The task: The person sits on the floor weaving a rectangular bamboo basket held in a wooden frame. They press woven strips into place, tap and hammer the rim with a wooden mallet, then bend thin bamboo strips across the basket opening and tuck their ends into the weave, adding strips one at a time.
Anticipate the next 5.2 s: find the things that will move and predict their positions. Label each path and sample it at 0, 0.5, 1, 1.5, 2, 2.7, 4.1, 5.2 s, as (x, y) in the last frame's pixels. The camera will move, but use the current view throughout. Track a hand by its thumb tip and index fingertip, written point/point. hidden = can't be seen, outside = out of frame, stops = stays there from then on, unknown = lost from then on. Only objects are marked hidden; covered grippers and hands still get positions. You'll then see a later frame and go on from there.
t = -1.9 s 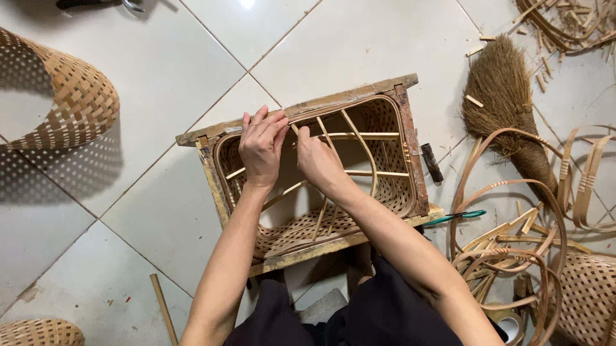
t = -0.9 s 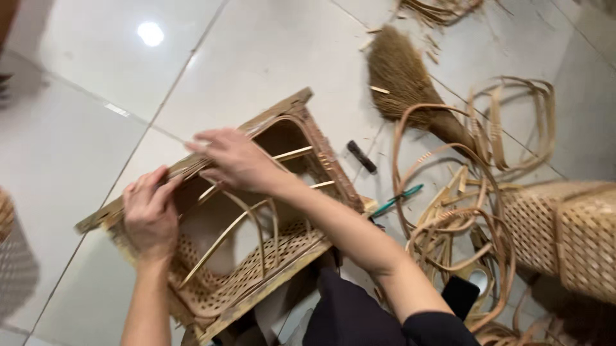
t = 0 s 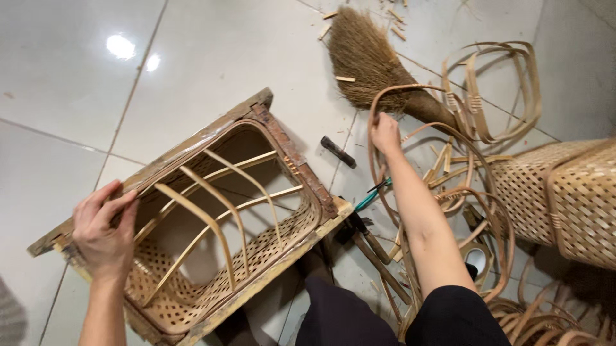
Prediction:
wooden frame holding a woven basket: (204, 221) (214, 210) (216, 204) (216, 204) (216, 204) (216, 204) (221, 181) (204, 182)
hammer with wooden handle: (373, 258) (373, 258) hidden hidden hidden hidden hidden (312, 147)
thin bamboo strip: hidden (389, 50) (196, 240) (189, 244) (212, 238) (220, 239) (175, 221) (175, 221)
left hand: (133, 203)/(131, 198) (150, 179)/(143, 173) (159, 166)/(153, 160) (162, 162)/(156, 157) (160, 161)/(151, 155) (155, 168)/(151, 160) (170, 262)/(144, 244) (171, 248)/(117, 239)
right hand: (370, 115)/(372, 111) (399, 42)/(395, 30) (159, 152)/(164, 155) (150, 152)/(156, 157) (170, 166)/(177, 160) (171, 166)/(174, 158) (344, 209)/(346, 195) (310, 195)/(299, 185)

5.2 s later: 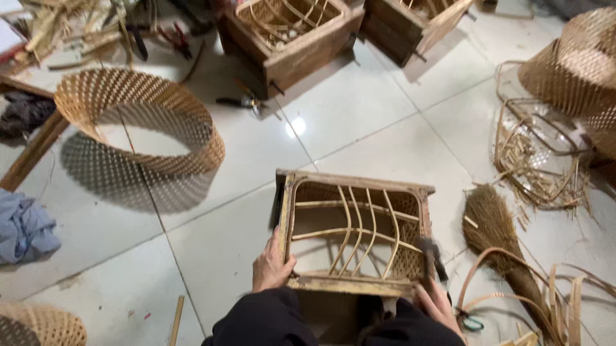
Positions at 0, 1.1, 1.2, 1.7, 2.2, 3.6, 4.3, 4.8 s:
wooden frame holding a woven basket: (352, 234) (358, 231) (357, 231) (357, 233) (352, 239) (348, 247) (340, 261) (336, 277)
hammer with wooden handle: (430, 267) (312, 188) (309, 188) (323, 186) (394, 195) (411, 314) (441, 206) (457, 229)
left hand: (293, 256)/(274, 225) (294, 257)/(277, 229) (294, 257)/(278, 229) (296, 259)/(277, 229) (290, 261)/(272, 231) (280, 272)/(267, 248) (274, 286)/(262, 257) (250, 273)/(253, 258)
right hand: (413, 297)/(414, 282) (329, 206)/(323, 188) (333, 206)/(323, 182) (340, 205)/(337, 183) (397, 214)/(398, 193) outside/(413, 326) (438, 240)/(444, 226) (445, 254)/(455, 245)

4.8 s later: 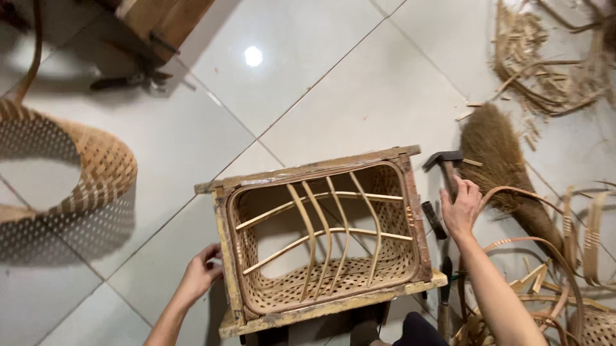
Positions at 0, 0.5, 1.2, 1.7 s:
wooden frame holding a woven basket: (322, 240) (345, 231) (310, 208) (338, 179)
hammer with wooden handle: (450, 179) (439, 179) (424, 180) (424, 180)
left hand: (225, 265)/(226, 246) (223, 263)/(223, 242) (201, 227)/(199, 214) (180, 263)/(170, 247)
right hand: (439, 188)/(450, 176) (450, 230)/(443, 230) (409, 183)/(413, 172) (420, 186)/(413, 167)

